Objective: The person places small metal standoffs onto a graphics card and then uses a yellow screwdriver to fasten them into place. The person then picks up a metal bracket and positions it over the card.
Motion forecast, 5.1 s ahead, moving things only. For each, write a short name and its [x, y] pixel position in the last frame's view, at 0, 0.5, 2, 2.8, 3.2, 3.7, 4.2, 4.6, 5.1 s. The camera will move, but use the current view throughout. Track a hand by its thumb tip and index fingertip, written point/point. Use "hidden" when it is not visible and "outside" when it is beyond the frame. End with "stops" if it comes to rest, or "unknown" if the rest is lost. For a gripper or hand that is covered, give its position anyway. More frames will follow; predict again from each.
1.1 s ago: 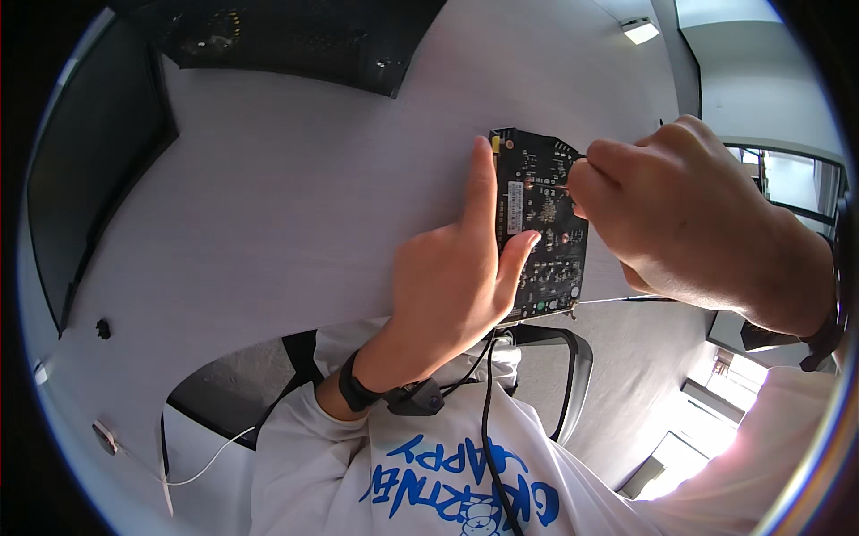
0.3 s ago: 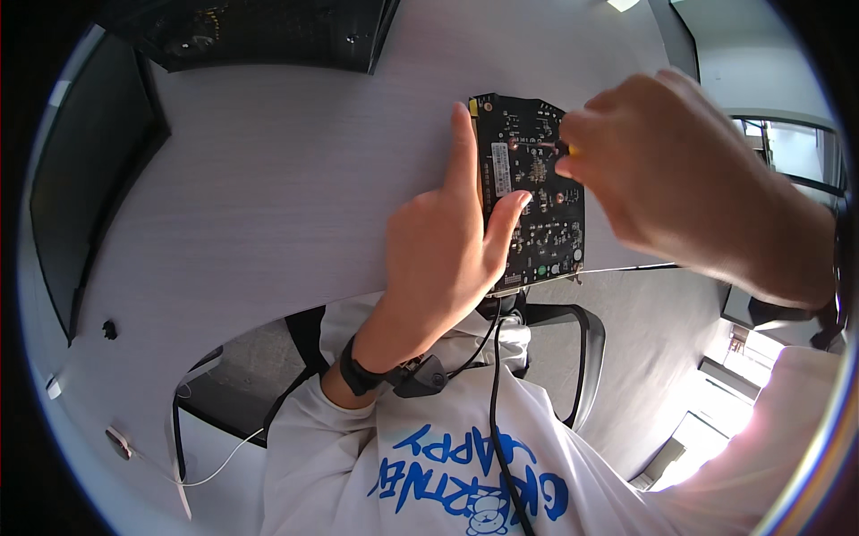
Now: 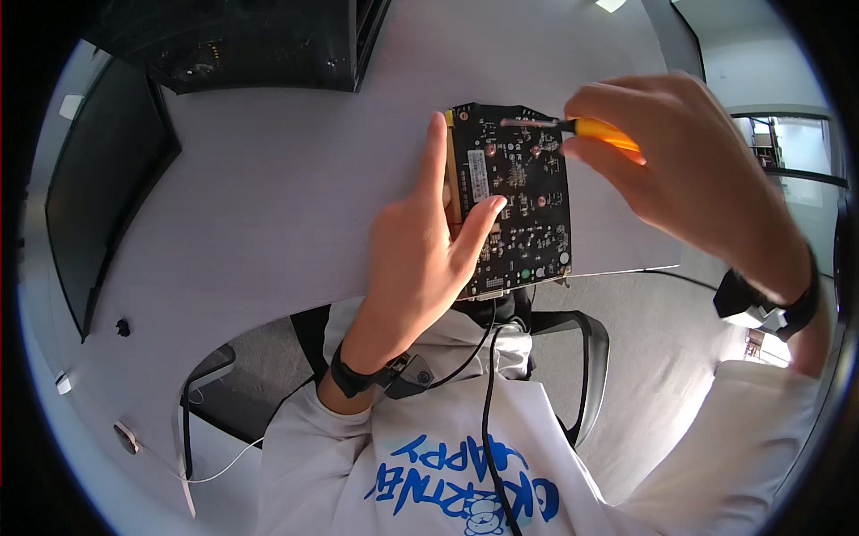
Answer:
small yellow-orange screwdriver: [582, 127] [610, 194] [592, 323] [546, 350] [536, 401] [587, 322] [592, 174] [586, 169] [583, 153]
left hand: [495, 199]/[431, 115] [469, 191]/[468, 141] [518, 355]/[545, 336] [498, 362]/[496, 355] [493, 431]/[483, 403] [476, 394]/[475, 339] [449, 307]/[418, 260] [461, 295]/[447, 265] [452, 292]/[450, 260]
right hand: [596, 132]/[587, 127] [605, 206]/[600, 165] [551, 332]/[562, 318] [540, 339]/[523, 331] [530, 381]/[510, 367] [581, 325]/[577, 295] [586, 182]/[583, 141] [583, 179]/[580, 140] [554, 206]/[553, 167]

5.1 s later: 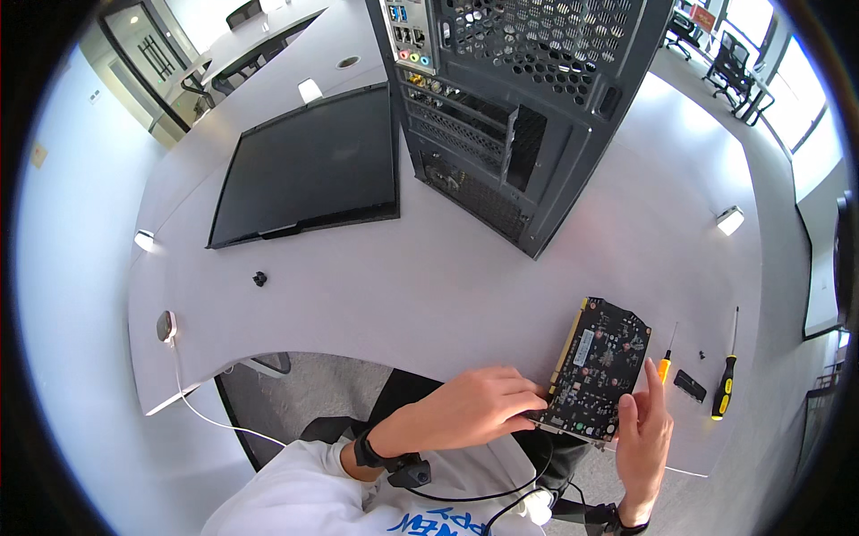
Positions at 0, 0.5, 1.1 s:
black graphics card: [595, 371] [596, 375] [622, 361]
left hand: [528, 428]/[540, 405] [529, 426]/[529, 412] [524, 412]/[521, 398]
right hand: [628, 398]/[641, 369] [622, 404]/[628, 375] [671, 383]/[643, 352]

